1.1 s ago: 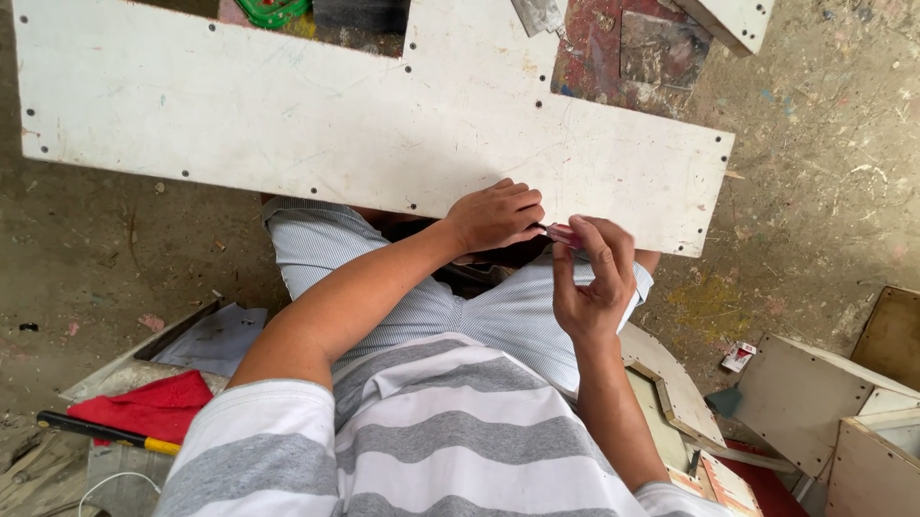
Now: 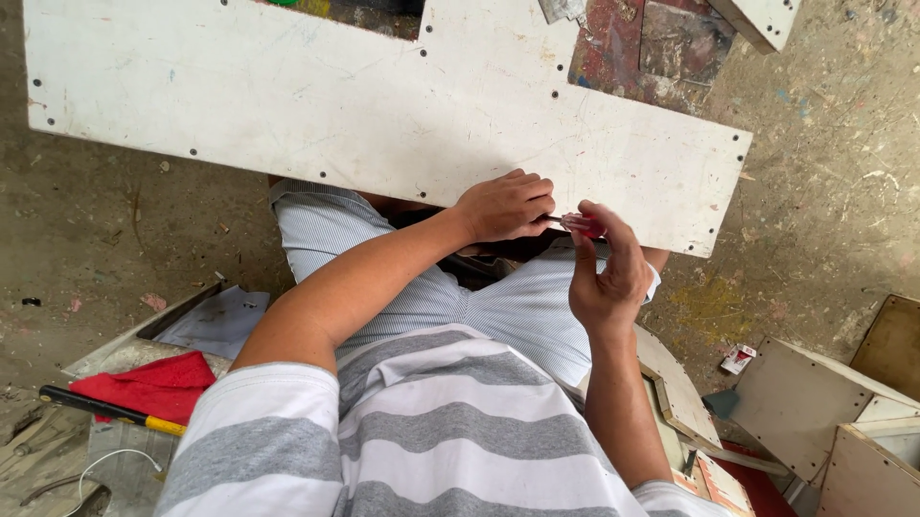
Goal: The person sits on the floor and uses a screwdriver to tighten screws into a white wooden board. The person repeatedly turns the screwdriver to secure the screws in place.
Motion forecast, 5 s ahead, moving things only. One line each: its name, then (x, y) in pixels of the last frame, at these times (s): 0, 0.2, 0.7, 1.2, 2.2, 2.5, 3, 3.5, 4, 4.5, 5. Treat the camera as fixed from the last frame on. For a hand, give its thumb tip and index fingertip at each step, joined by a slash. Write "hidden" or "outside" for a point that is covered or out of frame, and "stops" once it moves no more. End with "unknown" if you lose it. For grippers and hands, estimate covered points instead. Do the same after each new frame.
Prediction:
red-handled screwdriver: (575, 223) (574, 225) (579, 223) (581, 219) (584, 227) (580, 222) (577, 222) (583, 221) (580, 232) (573, 242) (581, 232)
right hand: (577, 229)/(592, 203) (566, 227)/(592, 212) (583, 224)/(594, 206) (587, 224)/(601, 201) (576, 223)/(604, 204) (577, 228)/(593, 198) (583, 224)/(594, 208) (584, 221)/(588, 203) (572, 244)/(600, 216) (578, 234)/(589, 231) (585, 232)/(604, 207)

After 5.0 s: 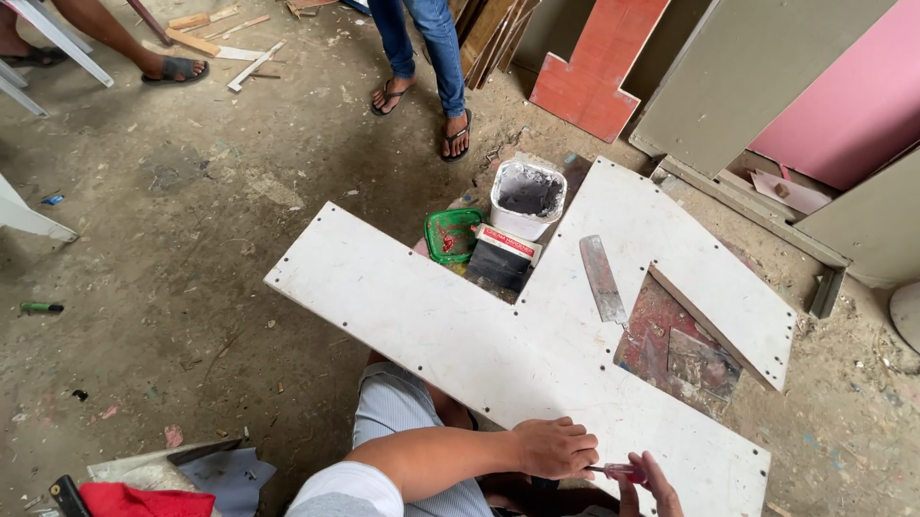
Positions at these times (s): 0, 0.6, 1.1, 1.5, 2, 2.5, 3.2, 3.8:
red-handled screwdriver: (615, 471) (613, 470) (612, 469) (612, 467) (621, 472) (620, 474) (626, 460) (726, 481)
left hand: (586, 477)/(584, 456) (583, 476)/(582, 458) (586, 478)/(586, 458) (581, 474)/(583, 466) (585, 478)/(586, 459) (587, 483)/(592, 467) (590, 474)/(584, 454) (585, 402)/(586, 397)

